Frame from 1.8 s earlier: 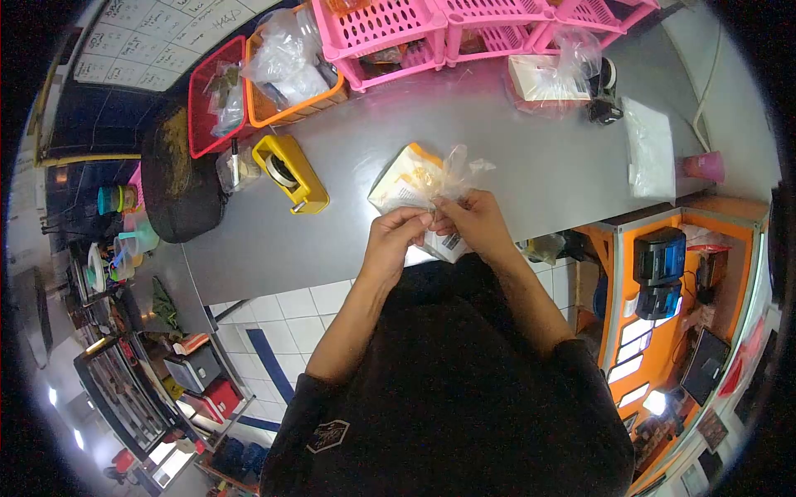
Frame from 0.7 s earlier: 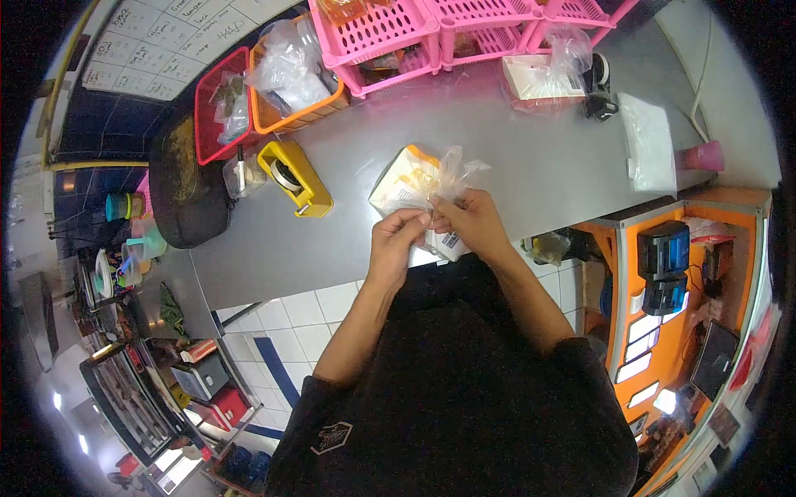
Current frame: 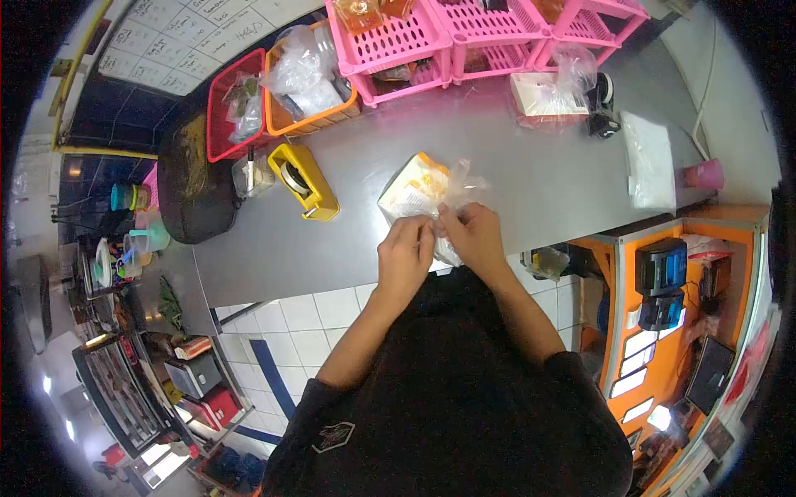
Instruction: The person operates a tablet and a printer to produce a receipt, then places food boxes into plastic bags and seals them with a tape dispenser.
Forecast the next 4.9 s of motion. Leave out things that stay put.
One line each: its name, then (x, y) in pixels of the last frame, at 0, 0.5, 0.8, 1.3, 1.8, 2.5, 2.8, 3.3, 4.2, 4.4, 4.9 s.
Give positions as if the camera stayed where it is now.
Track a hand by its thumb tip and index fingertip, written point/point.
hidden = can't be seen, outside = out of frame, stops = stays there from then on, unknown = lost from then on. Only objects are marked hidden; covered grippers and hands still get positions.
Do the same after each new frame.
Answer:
food boxes with yellow print in a clear plastic bag: (429, 203) (437, 208) (441, 206) (438, 206) (437, 195) (565, 144) (572, 135) stops
yellow tape dispenser: (303, 183) (303, 183) (303, 183) (303, 183) (303, 183) (303, 183) (303, 183) (303, 183) (303, 183) (301, 182) (338, 167)
left hand: (430, 222)/(426, 218) (413, 198)/(413, 194) (416, 192)/(414, 187) (409, 184)/(415, 188) (446, 202)/(448, 208) (483, 244)/(487, 249) (478, 247)/(483, 252) (424, 278)/(430, 282) (353, 265)/(335, 261) (319, 210)/(284, 219) (328, 206)/(312, 198)
right hand: (443, 206)/(451, 222) (443, 203)/(434, 192) (445, 196)/(436, 193) (446, 191)/(447, 198) (466, 178)/(460, 191) (615, 110)/(606, 112) (612, 117)/(608, 113) (463, 109)/(466, 89) (399, 214)/(407, 176) (410, 225)/(426, 191) (421, 224)/(445, 195)

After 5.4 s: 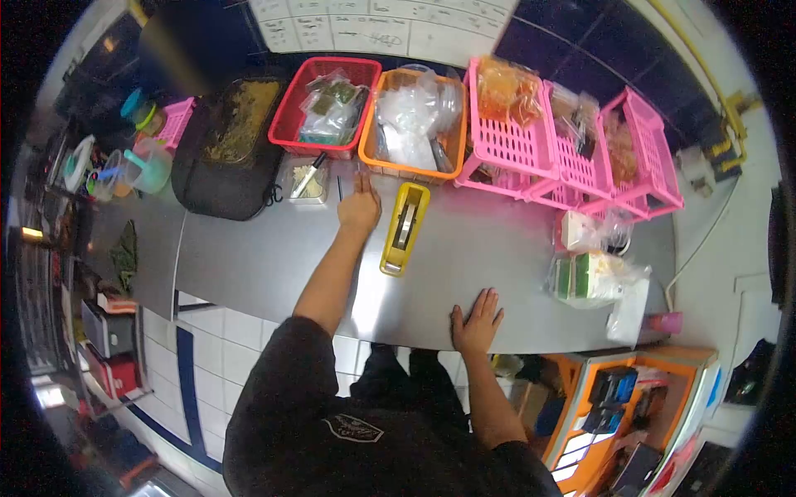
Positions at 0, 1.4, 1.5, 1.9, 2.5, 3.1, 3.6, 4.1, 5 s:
white printed receipt: (580, 421) (580, 421) (580, 421) (580, 421) (580, 421) (580, 421) (580, 421) (578, 418) (418, 480)
left hand: (373, 193)/(364, 172) (526, 331)/(526, 310) (526, 341)/(530, 321) (510, 390)/(526, 372) (557, 374)/(557, 366) (462, 360)/(459, 357) (372, 378)/(367, 371) (368, 382)/(363, 380) (307, 381)/(313, 388)
right hand: (457, 307)/(488, 289) (519, 338)/(511, 328) (519, 338)/(515, 329) (513, 362)/(511, 355) (539, 401)/(532, 390) (580, 417)/(574, 416) (561, 398)/(553, 387) (581, 419)/(578, 424) outside/(426, 483)

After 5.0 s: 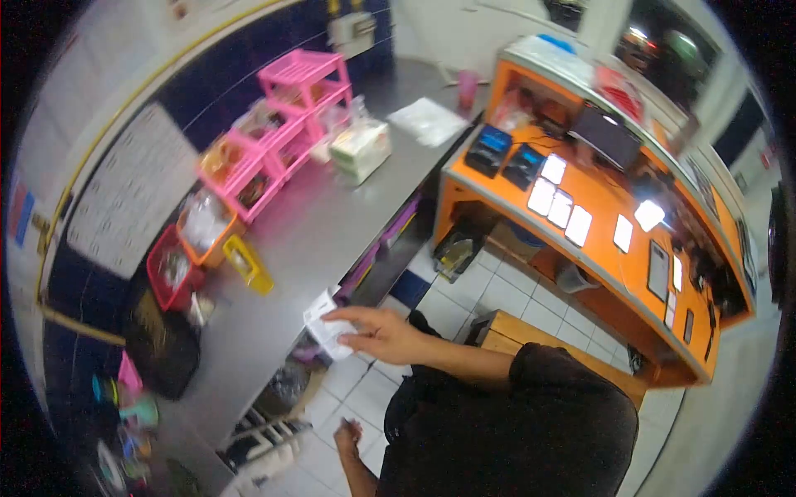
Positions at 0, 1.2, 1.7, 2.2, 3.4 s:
white printed receipt: (328, 326) (385, 174) (345, 193) (354, 195) (356, 209)
left hand: (340, 416)/(353, 418) (376, 168)/(381, 173) (339, 192)/(335, 197) (345, 190)/(339, 195) (345, 198)/(341, 205)
right hand: (347, 341)/(330, 318) (415, 171)/(410, 156) (347, 138)/(354, 129) (354, 145)/(354, 137) (355, 136)/(352, 134)

